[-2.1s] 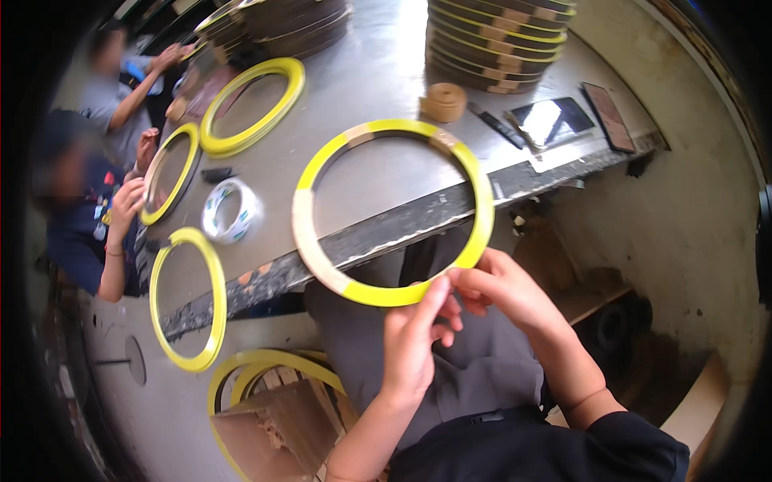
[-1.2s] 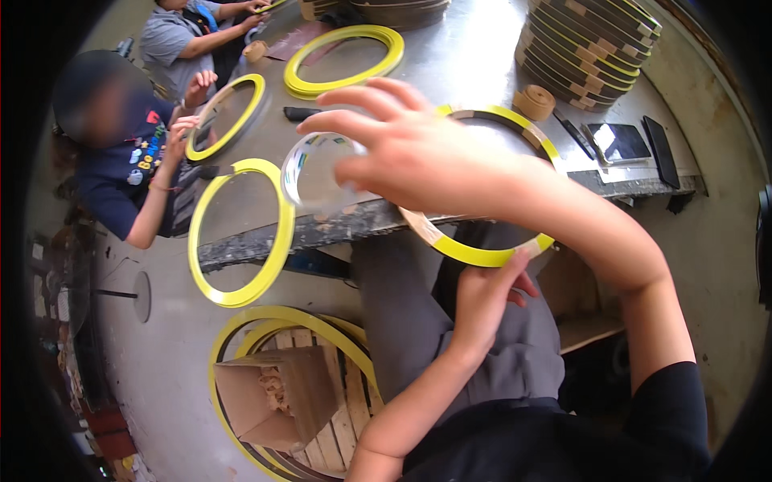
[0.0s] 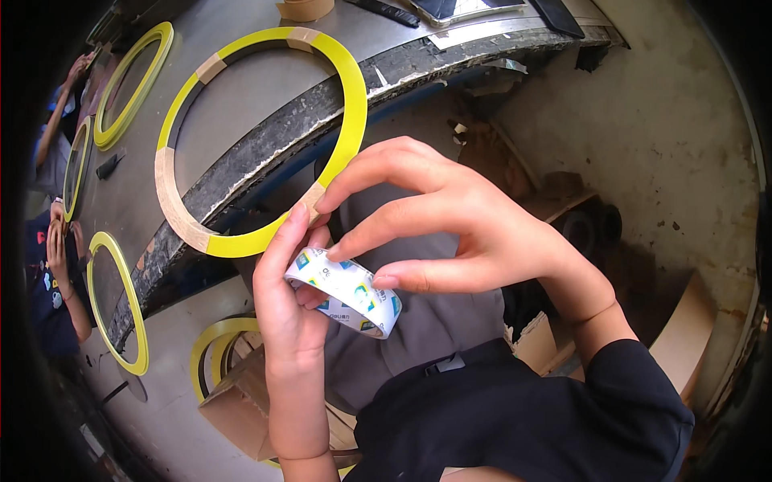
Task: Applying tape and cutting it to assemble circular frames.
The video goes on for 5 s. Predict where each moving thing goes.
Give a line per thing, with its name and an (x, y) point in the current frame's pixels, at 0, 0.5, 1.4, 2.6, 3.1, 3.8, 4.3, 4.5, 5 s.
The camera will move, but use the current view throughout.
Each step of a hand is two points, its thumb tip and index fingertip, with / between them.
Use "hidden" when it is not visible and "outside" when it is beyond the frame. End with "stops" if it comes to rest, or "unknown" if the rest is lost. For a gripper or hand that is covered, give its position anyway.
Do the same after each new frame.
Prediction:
yellow ring frame with brown paper wraps: (261, 142) (261, 145) (255, 142) (256, 148) (258, 149) (256, 150) (257, 149) (262, 149) (275, 157)
clear tape roll with printed white core: (345, 293) (348, 302) (363, 261) (368, 243) (367, 246) (374, 244) (375, 246) (374, 244) (355, 254)
left hand: (290, 208)/(316, 199) (291, 213)/(323, 209) (306, 210)/(322, 223) (287, 208)/(311, 198) (290, 214)/(322, 207) (302, 217)/(315, 209) (296, 215)/(312, 207) (295, 213)/(315, 219) (288, 228)/(317, 230)
right hand: (383, 278)/(355, 258) (370, 293)/(367, 285) (366, 215)/(351, 214) (338, 187)/(327, 175) (337, 179)/(321, 170) (348, 170)/(315, 147) (342, 196)/(341, 180) (361, 215)/(367, 236) (337, 233)/(341, 273)

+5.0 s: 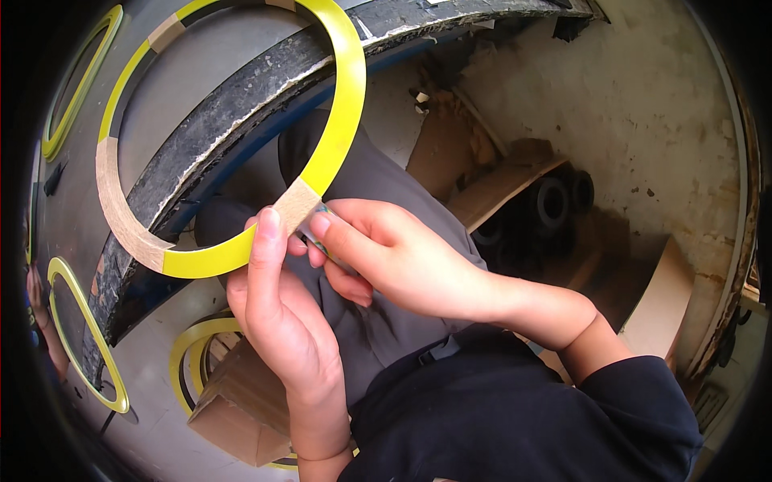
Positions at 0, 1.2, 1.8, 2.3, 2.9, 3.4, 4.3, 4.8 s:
yellow ring frame with brown paper wraps: (230, 133) (246, 148) (260, 171) (270, 175) (258, 178) stops
clear tape roll with printed white core: (332, 241) (291, 209) (274, 208) (284, 204) (268, 205) (267, 205) (272, 193) (308, 170)
left hand: (253, 222)/(288, 220) (266, 260)/(291, 239) (314, 290)/(319, 261) (337, 290)/(342, 267) (326, 282)/(334, 280) (324, 283)/(329, 283) (318, 282)/(325, 247) (329, 288)/(320, 246)
right hand: (313, 220)/(322, 267) (315, 254)/(290, 242) (343, 267)/(305, 234) (355, 257)/(331, 228) (357, 260)/(330, 222) (343, 260)/(327, 260) (346, 249)/(329, 179) (349, 241)/(329, 217)

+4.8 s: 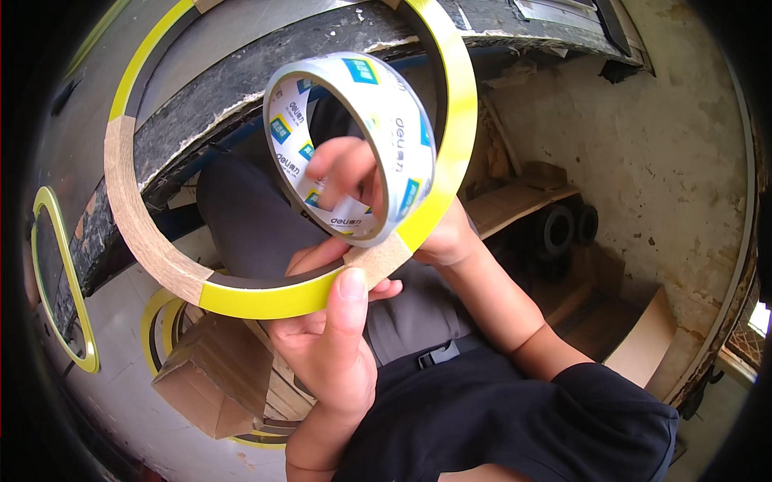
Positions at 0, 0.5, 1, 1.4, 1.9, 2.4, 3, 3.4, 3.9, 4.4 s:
yellow ring frame with brown paper wraps: (289, 145) (288, 140) (272, 138) (269, 139) (271, 154) (311, 139) (295, 121) (299, 130) (292, 102) (272, 57)
clear tape roll with printed white core: (350, 149) (365, 163) (352, 155) (327, 271) (492, 348) (479, 357) (472, 337) (435, 317) (389, 268) (322, 193)
left hand: (345, 280)/(340, 232) (369, 265)/(372, 229) (369, 257)/(364, 203) (385, 249)/(366, 217) (377, 269)/(365, 223) (376, 313)/(362, 210) (353, 285)/(339, 192) (351, 293)/(337, 195) (368, 287)/(347, 192) (292, 233)/(295, 166)
right hand: (381, 235)/(360, 204) (414, 216)/(373, 145) outside/(311, 157) (420, 30)/(450, 245) (486, 399)/(550, 436) (479, 381)/(421, 423) (458, 305)/(475, 417) (427, 298)/(455, 384) (371, 214)/(396, 302) (323, 204)/(324, 252)

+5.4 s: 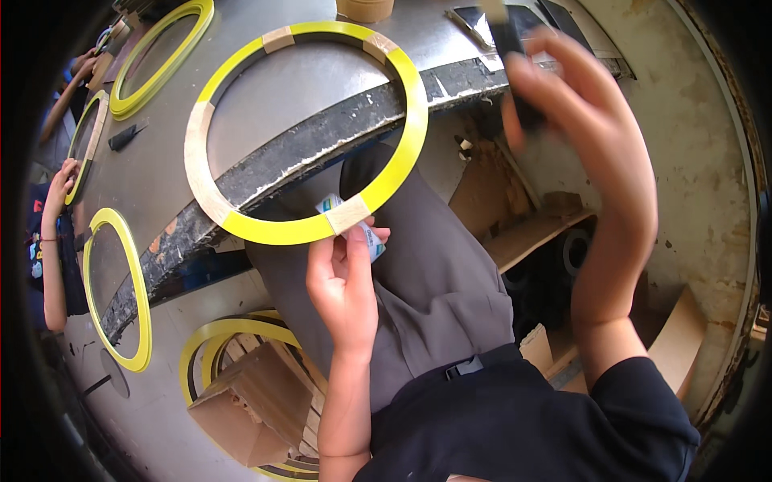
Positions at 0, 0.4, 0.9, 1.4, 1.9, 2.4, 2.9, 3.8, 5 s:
clear tape roll with printed white core: (352, 231) (365, 238) (358, 239) (353, 279) (201, 287) (140, 135) (132, 131) stops
black utility knife: (513, 66) (401, 276) (385, 264) (434, 223) (497, 162) (430, 16) stops
left hand: (359, 228)/(359, 209) (349, 230)/(352, 213) (343, 226)/(347, 208) (336, 257)/(340, 255) (219, 304)/(212, 296) (168, 127)/(154, 83) (228, 128)/(206, 123) unknown
right hand: (511, 74)/(512, 79) (411, 278)/(415, 294) (390, 266)/(386, 282) (445, 219)/(430, 236) (488, 167)/(486, 166) (448, 20)/(469, 24) (377, 163)/(382, 183) unknown

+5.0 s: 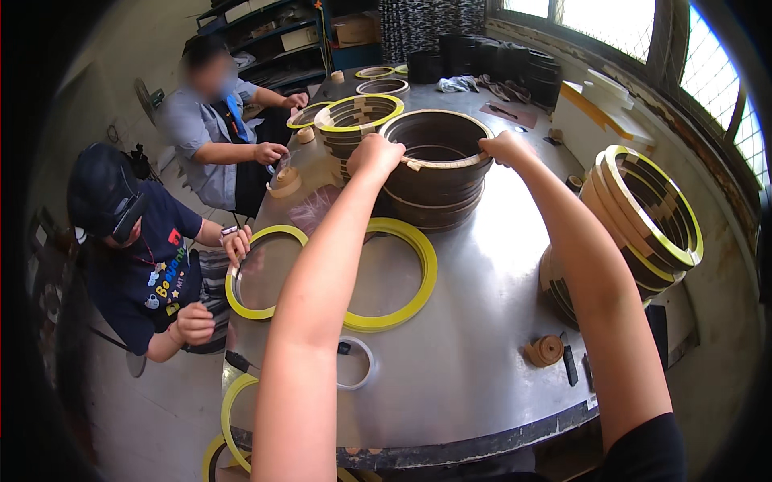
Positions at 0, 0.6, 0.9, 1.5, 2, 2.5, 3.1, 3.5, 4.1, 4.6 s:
black utility knife: (569, 363) (569, 363) (569, 363) (569, 363) (569, 363) (569, 363) (569, 363) (569, 363) (565, 340) (559, 331)
dark ring frame with brown paper rim: (437, 139) (474, 261) (460, 405) (467, 413) (466, 412) (462, 409) (462, 413) (468, 406) (457, 403) (458, 403)
left hand: (402, 149)/(388, 154) (391, 278)/(366, 283) (400, 418)/(381, 423) (421, 462)/(426, 453) (408, 446)/(415, 439) (414, 446)/(423, 444) (427, 448)/(433, 447) (433, 448)/(436, 445) stops
right hand: (479, 145)/(492, 155) (547, 269)/(561, 277) (517, 398)/(531, 399) (463, 458)/(475, 449) (443, 452)/(448, 453) (442, 444)/(449, 446) (451, 445)/(459, 443) (455, 450)/(459, 449) (572, 351)/(582, 349) (555, 343)/(571, 338)

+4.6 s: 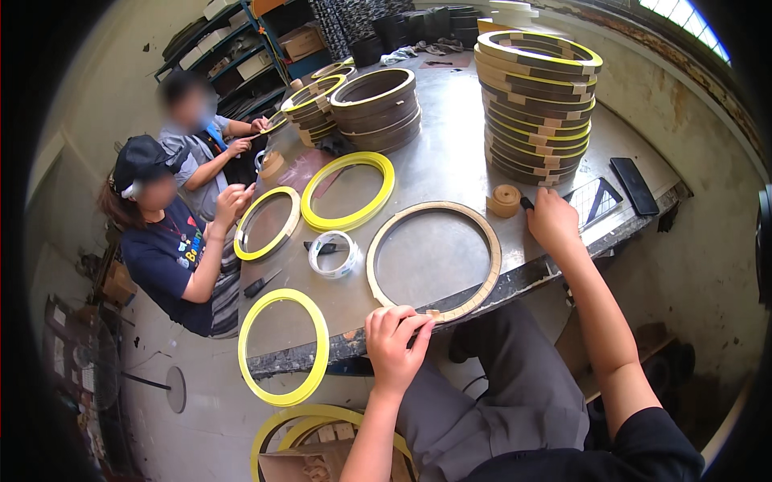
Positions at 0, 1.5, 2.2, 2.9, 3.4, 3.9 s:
black utility knife: (527, 204) (457, 310) (451, 307) (464, 295) (436, 325) (472, 286)
right hand: (526, 214)/(540, 206) (488, 312)/(479, 301) (488, 311)/(491, 308) (454, 308)/(456, 299) (450, 326)/(454, 317) (459, 300)/(460, 292)

